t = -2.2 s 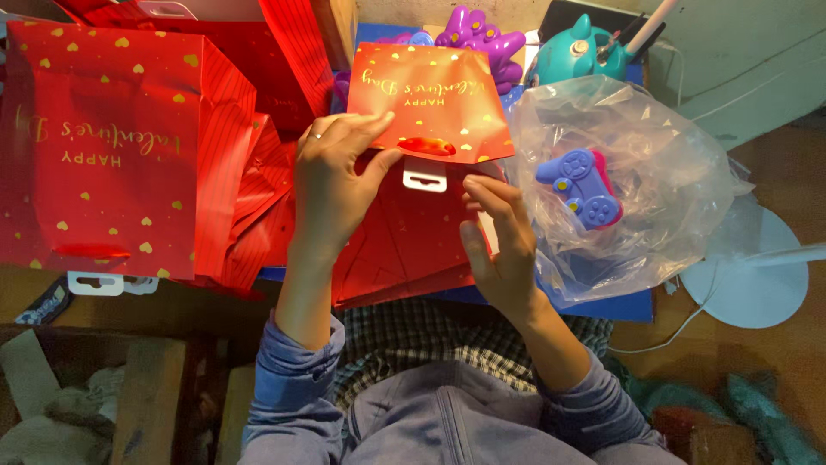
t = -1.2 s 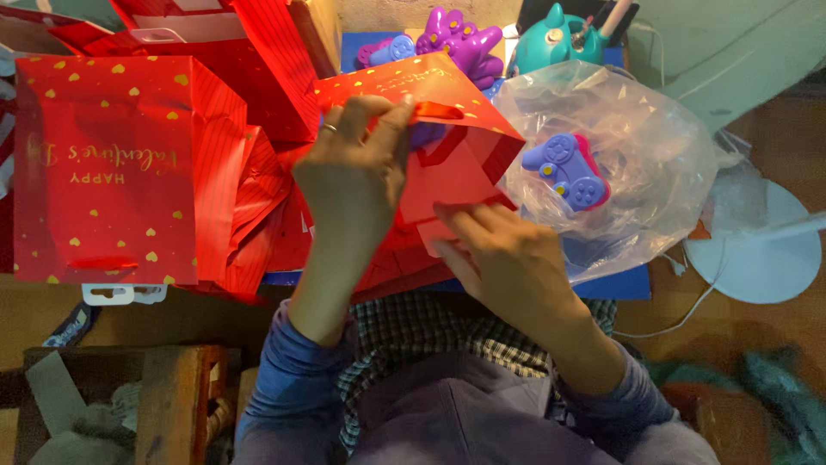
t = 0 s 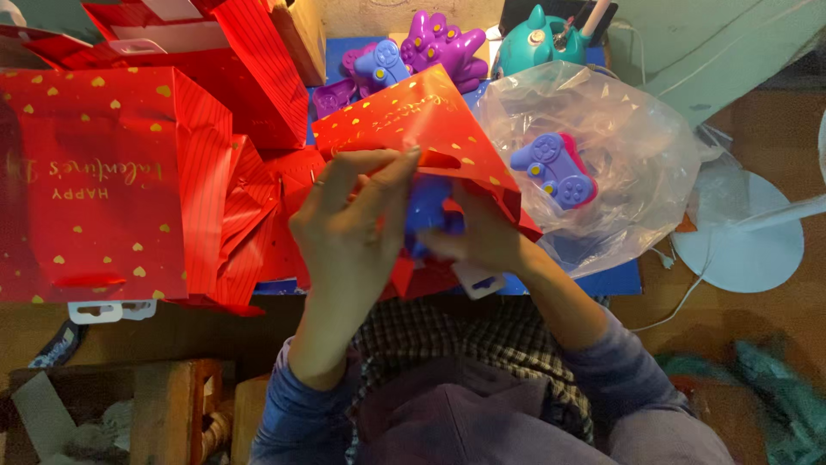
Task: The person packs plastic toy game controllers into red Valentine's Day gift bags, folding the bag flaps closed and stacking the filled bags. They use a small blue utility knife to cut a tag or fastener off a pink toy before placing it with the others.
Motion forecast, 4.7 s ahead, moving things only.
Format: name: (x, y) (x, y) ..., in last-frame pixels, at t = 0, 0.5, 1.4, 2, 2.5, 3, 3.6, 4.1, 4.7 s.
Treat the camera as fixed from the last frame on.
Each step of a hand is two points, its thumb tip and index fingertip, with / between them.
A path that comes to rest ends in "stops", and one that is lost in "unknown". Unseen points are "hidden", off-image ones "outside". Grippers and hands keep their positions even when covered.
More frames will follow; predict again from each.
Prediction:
red Valentine's gift bag: (419, 149) (417, 169) (445, 167) (433, 170) (402, 153) (385, 165) (375, 161) (390, 196) (412, 259)
blue toy game controller: (430, 211) (619, 130) (574, 119) stops
pink toy game controller: hidden hidden hidden hidden (426, 238) (587, 147) (512, 135) stops
left hand: (398, 180)/(410, 154) (389, 176)/(392, 153) (476, 242)/(492, 215) (464, 240)/(471, 215) (414, 205)/(412, 189) (364, 206)/(356, 190) (401, 236)/(392, 214) (327, 219)/(272, 191) (342, 230)/(282, 183)
right hand: (427, 239)/(425, 191) (594, 152)/(630, 129) (422, 237)/(413, 209) (409, 240)/(402, 207) (420, 250)/(418, 210) (581, 174)/(627, 149) (548, 162)/(565, 122) (481, 197)/(488, 160) (481, 214)/(493, 163)

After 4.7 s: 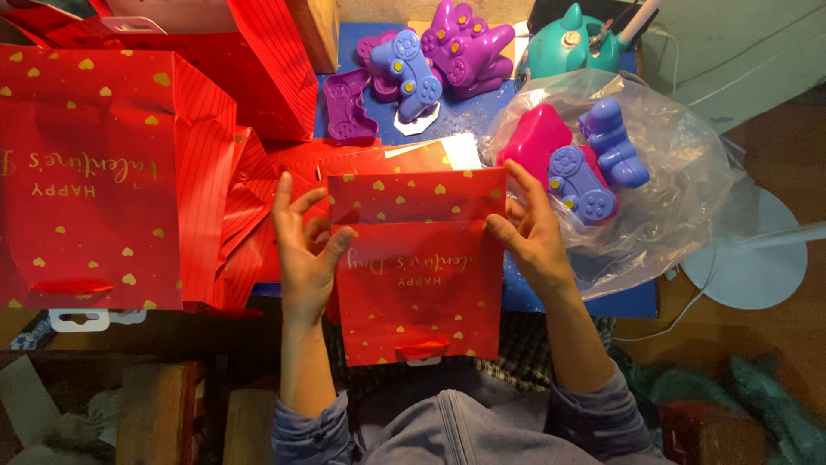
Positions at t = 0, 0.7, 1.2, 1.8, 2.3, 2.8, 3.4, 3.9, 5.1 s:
red Valentine's gift bag: (418, 265) (423, 271) (423, 248) (398, 243) (380, 215) (378, 219) (379, 218) (378, 219) (343, 195)
stack of flattened red gift bags: (374, 161) (374, 161) (374, 161) (374, 161) (374, 161) (374, 161) (374, 161) (374, 161) (420, 257)
left hand: (347, 230)/(284, 176) (371, 244)/(352, 184) (344, 266)/(343, 242) (338, 239)/(275, 189) (351, 268)/(317, 244) (416, 225)/(385, 186) (412, 207)/(387, 171) (458, 318)/(429, 220) (410, 252)/(386, 201)
right hand: (492, 221)/(507, 167) (482, 239)/(490, 177) (511, 235)/(503, 234) (534, 204)/(528, 190) (491, 216)/(485, 202) (419, 241)/(416, 202) (420, 237)/(421, 194) (470, 268)/(501, 219) (471, 256)/(465, 208)

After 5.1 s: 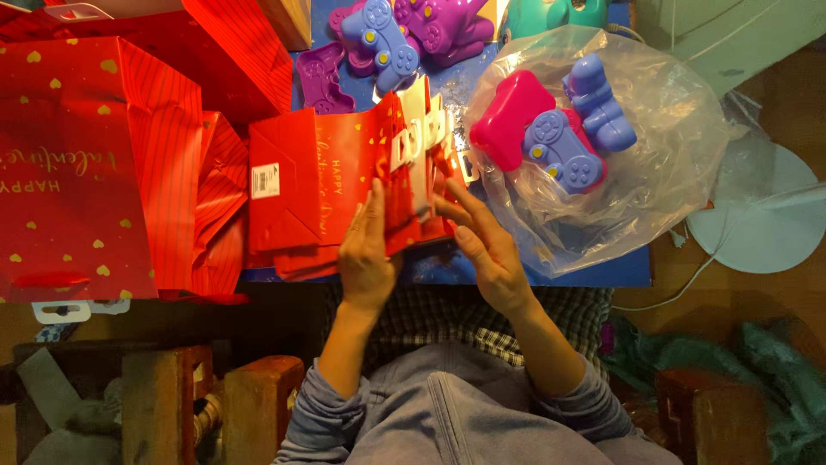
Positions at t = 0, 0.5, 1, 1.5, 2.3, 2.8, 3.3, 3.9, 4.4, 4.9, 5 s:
red Valentine's gift bag: (329, 177) (339, 178) (361, 181) stops
blue toy game controller: (600, 103) (600, 103) (600, 103) (600, 103) (556, 126) (454, 232) (453, 229) (449, 221) (424, 222) (421, 222) (414, 216)
stack of flattened red gift bags: (394, 235) (382, 246) (323, 263) stops
left hand: (402, 232)/(373, 180) (397, 239)/(394, 190) (430, 261)/(434, 205) (462, 271)/(437, 203) (460, 252)/(432, 183) (456, 269)/(441, 212) (453, 265)/(441, 215) (442, 237)/(406, 178) (445, 246)/(401, 177) (437, 244)/(395, 178) (432, 240)/(376, 177)
right hand: (459, 232)/(453, 183) (486, 244)/(487, 217) (494, 223)/(502, 189) (574, 181)/(588, 157) (577, 176)/(604, 141) (458, 268)/(471, 199) (461, 264)/(471, 213) (457, 253)/(478, 213) (440, 258)/(451, 212) (438, 256)/(445, 198) (448, 261)/(455, 184)

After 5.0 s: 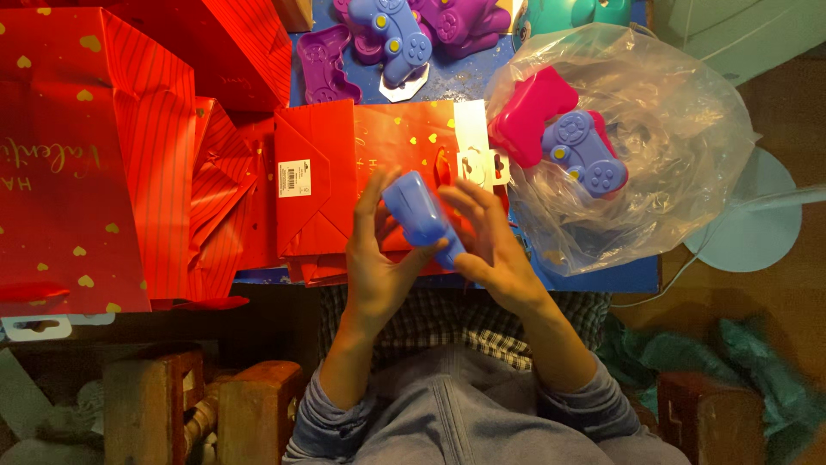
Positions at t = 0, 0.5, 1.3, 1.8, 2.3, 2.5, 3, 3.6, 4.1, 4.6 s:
blue toy game controller: (423, 217) (466, 229) (461, 221) (466, 223) (469, 229) (454, 236) (443, 244) (453, 224) (464, 227) (483, 237)
left hand: (438, 240)/(381, 173) (461, 267)/(412, 193) (454, 254)/(425, 200) (453, 254)/(457, 219) (451, 259)/(439, 215) (458, 268)/(410, 214) (464, 271)/(399, 226) (453, 255)/(400, 212) (462, 262)/(397, 201) (469, 267)/(415, 237)
right hand: (455, 263)/(461, 182) (528, 249)/(512, 191) (492, 230)/(495, 176) (482, 232)/(489, 174) (490, 219)/(487, 173) (499, 211)/(476, 187) (469, 224)/(443, 210) (503, 226)/(504, 191) (534, 228)/(528, 190) (548, 232)/(524, 193)

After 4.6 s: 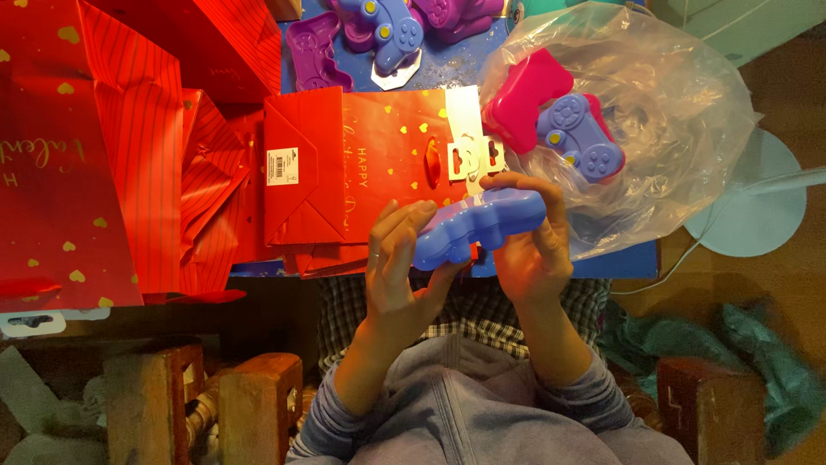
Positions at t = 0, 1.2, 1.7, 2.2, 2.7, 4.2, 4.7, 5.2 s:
blue toy game controller: (478, 225) (600, 77) stops
purple toy controller shell: (316, 53) (316, 53) (316, 53) (310, 34) (324, 41) (422, 204) (427, 204) (429, 213)
blue utility knife: hidden (513, 231) (513, 231) (513, 231) (513, 231) (531, 235) (504, 205) (480, 205)
left hand: (466, 256)/(408, 226) (469, 238)/(468, 206) (439, 210)/(430, 173) (367, 52)/outside (335, 57)/outside (394, 226)/(411, 174) (399, 227)/(412, 173) (398, 232)/(425, 182)
right hand: (544, 219)/(520, 181) (603, 108)/(637, 71) (466, 176)/(470, 147) (406, 218)/(408, 175) (402, 223)/(404, 181) (537, 245)/(543, 201) (493, 228)/(495, 196) (450, 233)/(457, 160)

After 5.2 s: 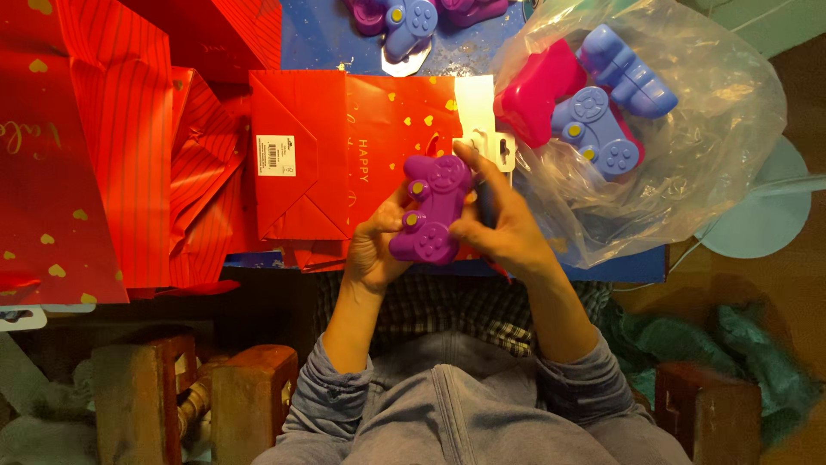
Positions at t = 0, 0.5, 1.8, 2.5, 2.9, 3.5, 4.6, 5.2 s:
purple toy controller shell: (432, 208) (460, 212) (441, 214) (415, 210) (412, 208) (415, 200) (594, 130) (534, 116)
blue utility knife: (485, 200) (524, 174) (476, 237) (506, 173) (492, 162) (512, 186) stops
left hand: (398, 224)/(428, 172) (433, 222)/(427, 170) (444, 238)/(426, 168) (406, 230)/(427, 169) (413, 223)/(415, 161) (417, 215)/(405, 154) (463, 217)/(418, 149) (403, 190)/(392, 147)
right hand: (453, 227)/(462, 152) (474, 188)/(475, 151) (467, 243)/(478, 165) (507, 191)/(510, 160) (493, 190)/(508, 144) (441, 228)/(439, 234) (592, 128)/(624, 86) (472, 193)/(500, 148)

